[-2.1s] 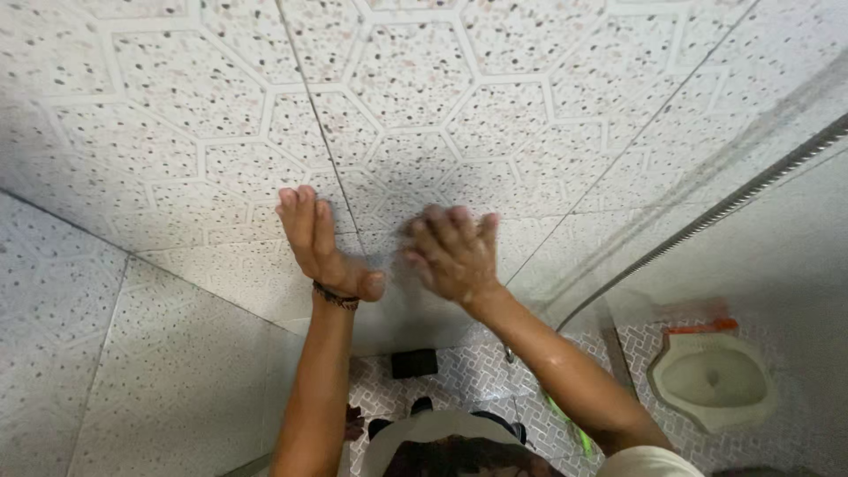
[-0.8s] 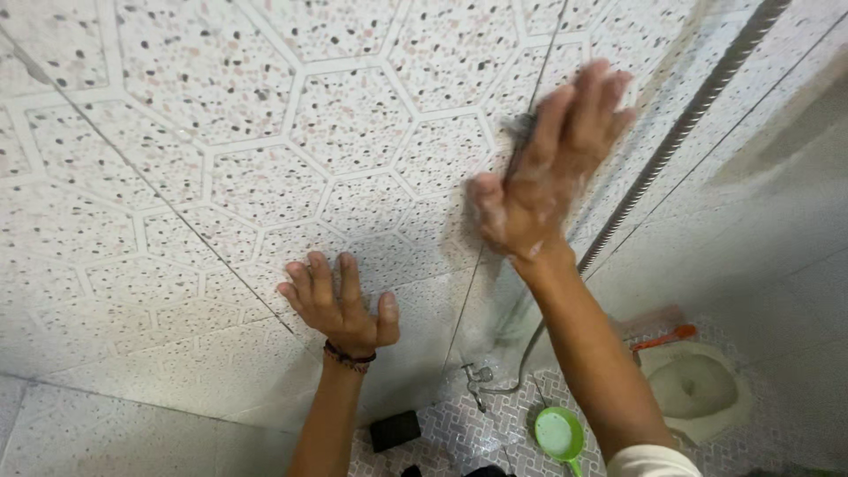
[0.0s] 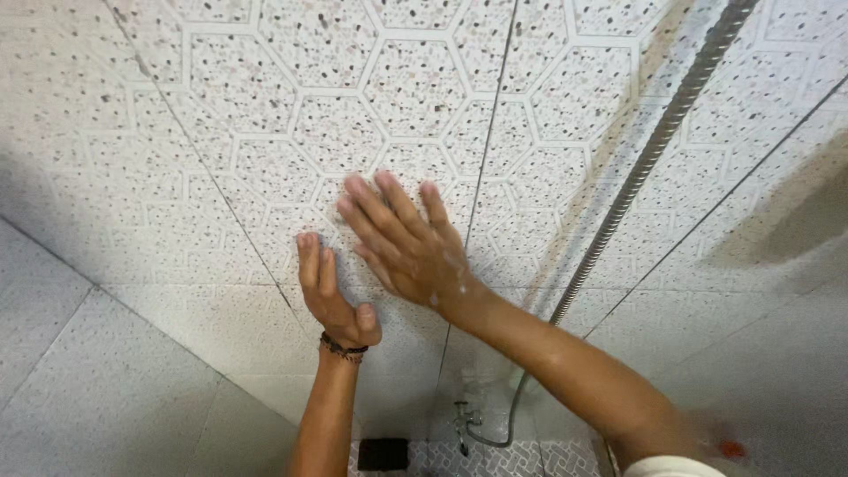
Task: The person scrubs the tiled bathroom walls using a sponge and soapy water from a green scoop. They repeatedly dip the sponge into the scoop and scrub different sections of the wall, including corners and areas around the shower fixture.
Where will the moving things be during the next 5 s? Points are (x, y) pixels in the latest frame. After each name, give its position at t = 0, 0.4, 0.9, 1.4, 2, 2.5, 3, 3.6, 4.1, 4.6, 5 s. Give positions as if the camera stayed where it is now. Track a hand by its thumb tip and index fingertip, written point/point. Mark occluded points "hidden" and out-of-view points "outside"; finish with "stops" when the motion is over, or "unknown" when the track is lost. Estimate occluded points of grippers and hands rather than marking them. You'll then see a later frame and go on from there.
dark gray scouring sponge: (454, 128) (427, 121) (398, 314) (352, 338) (360, 328) (366, 325) (377, 330) (424, 315) (402, 324) (338, 344) (296, 297)
left hand: (364, 298)/(331, 249) (318, 319)/(288, 273) (293, 342)/(276, 294) (297, 362)/(279, 307) (297, 367)/(287, 305) (323, 367)/(301, 309) (331, 370)/(300, 310) (350, 370)/(328, 309) (314, 369)/(304, 313) (278, 366)/(274, 315) (268, 371)/(272, 321)
right hand: (346, 242)/(333, 192) (405, 165)/(435, 96) (375, 317)/(396, 296) (340, 350)/(348, 321) (342, 340)/(360, 311) (349, 331)/(368, 308) (358, 346)/(374, 317) (392, 325)/(432, 297) (381, 337)/(408, 311) (329, 363)/(332, 334) (284, 316)/(286, 287)

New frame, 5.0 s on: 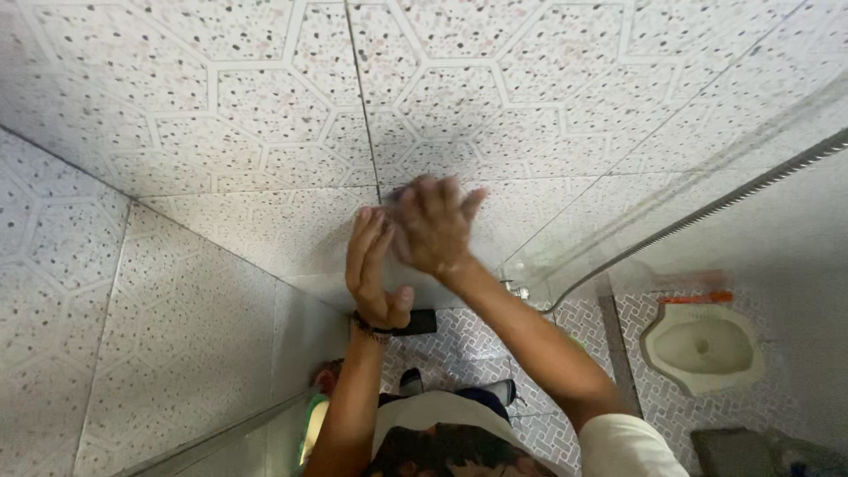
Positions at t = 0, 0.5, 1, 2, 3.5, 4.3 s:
dark gray scouring sponge: (411, 195) (482, 171) (574, 183) (630, 173) (724, 168) hidden
left hand: (403, 283)/(391, 224) (402, 272)/(392, 229) (424, 270)/(416, 234) (471, 269)/(459, 234) (475, 213)/(468, 177) (451, 236)/(444, 202)
right hand: (388, 213)/(409, 185) (444, 193)/(489, 169) (519, 195)/(594, 185) (562, 190)/(661, 168) (627, 195)/(771, 169) (463, 231)/(472, 221)

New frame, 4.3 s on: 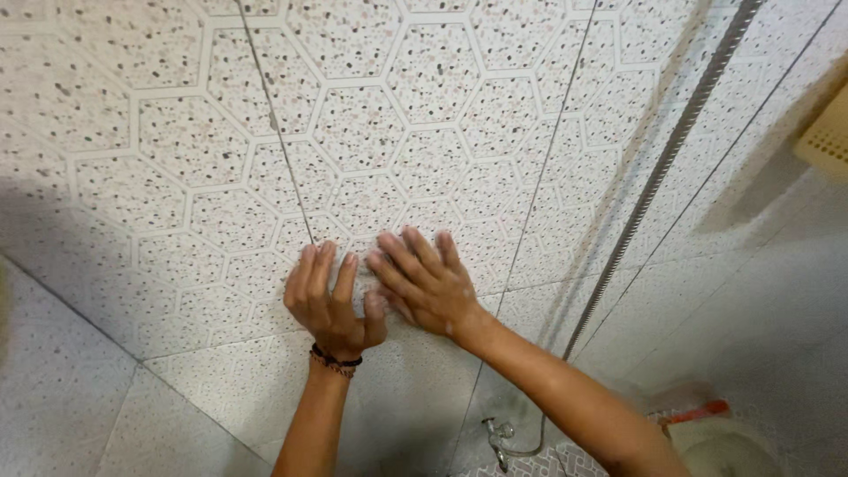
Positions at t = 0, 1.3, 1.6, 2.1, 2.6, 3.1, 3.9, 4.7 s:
dark gray scouring sponge: hidden hidden hidden (422, 38) (560, 21) (552, 101) (479, 288) outside
left hand: (368, 288)/(350, 251) (345, 299)/(305, 248) (370, 255)/(330, 182) (408, 231)/(361, 152) (422, 223)/(380, 146) (424, 234)/(388, 163) (489, 347)/(474, 301) outside
right hand: (381, 286)/(372, 255) (353, 264)/(320, 232) (334, 144)/(318, 88) (419, 83)/(443, 10) (518, 46)/outside (520, 112)/(578, 64) (493, 288)/(492, 269) outside

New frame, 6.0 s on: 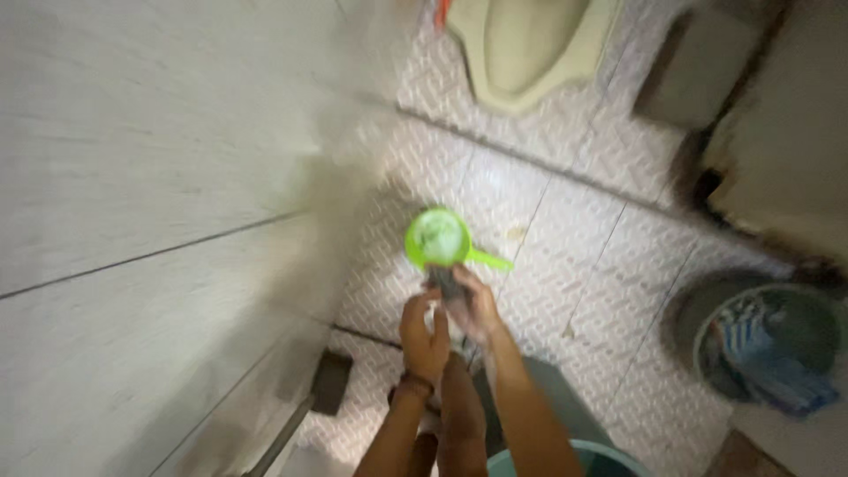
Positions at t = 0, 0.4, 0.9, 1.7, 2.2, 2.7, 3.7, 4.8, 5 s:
dark gray scouring sponge: (447, 281) outside hidden outside hidden outside hidden outside outside
left hand: (438, 309)/(437, 293) outside unknown
right hand: (461, 270)/(437, 264) outside unknown

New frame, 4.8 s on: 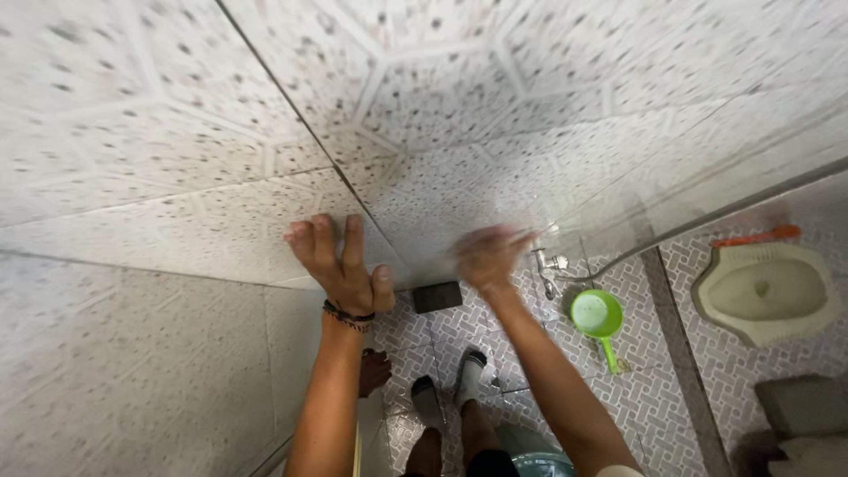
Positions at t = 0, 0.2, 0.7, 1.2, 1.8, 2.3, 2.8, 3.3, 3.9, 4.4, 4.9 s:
dark gray scouring sponge: (585, 179) (570, 183) (511, 190) hidden hidden hidden hidden (449, 221) hidden hidden (420, 226)
left hand: (379, 268)/(352, 216) (381, 263)/(356, 209) (395, 257)/(371, 196) (396, 253)/(368, 195) (418, 257)/(391, 198) (423, 257)/(392, 204) (428, 257)/(403, 203) (428, 256)/(401, 203) (404, 259)/(363, 206) (395, 262)/(354, 204) (389, 250)/(350, 193)
right hand: (469, 238)/(487, 233) (523, 202)/(588, 183) (491, 196)/(534, 176) (452, 218)/(477, 198) (507, 197)/(561, 179) (467, 224)/(502, 206) (448, 221)/(482, 201) (434, 234)/(479, 207) (474, 230)/(514, 215) (446, 236)/(473, 220) (415, 233)/(437, 216)

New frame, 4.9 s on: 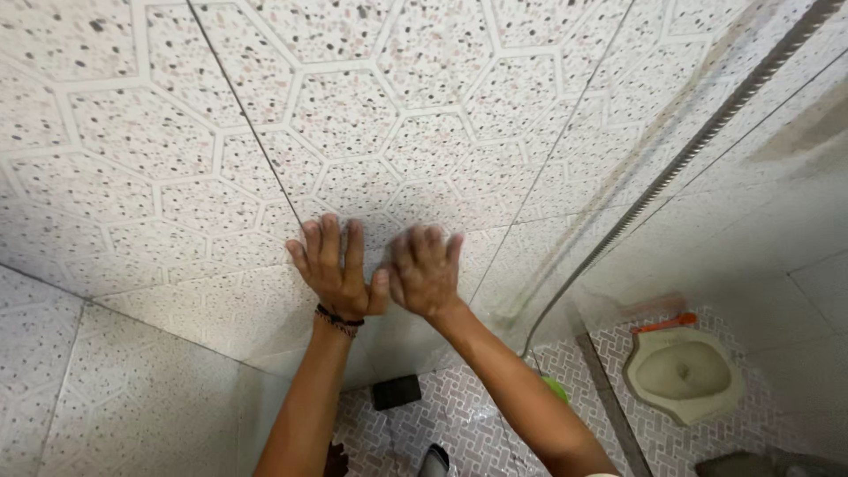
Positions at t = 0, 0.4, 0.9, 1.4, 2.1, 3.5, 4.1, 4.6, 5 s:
dark gray scouring sponge: (400, 245) (452, 214) (540, 160) hidden hidden hidden hidden hidden (528, 282)
left hand: (377, 267)/(351, 222) (375, 266)/(349, 221) (372, 266)/(347, 221) (360, 250)/(322, 209) (349, 252)/(314, 204) (356, 178)/(276, 57) (407, 177)/(353, 81) (476, 234)/(443, 172) (489, 285)/(471, 241)
right hand: (396, 256)/(412, 231) (455, 188)/(495, 157) (507, 176)/(561, 141) (521, 144)/(566, 106) (461, 44)/outside outside outside (609, 58)/outside (502, 280)/(545, 259)

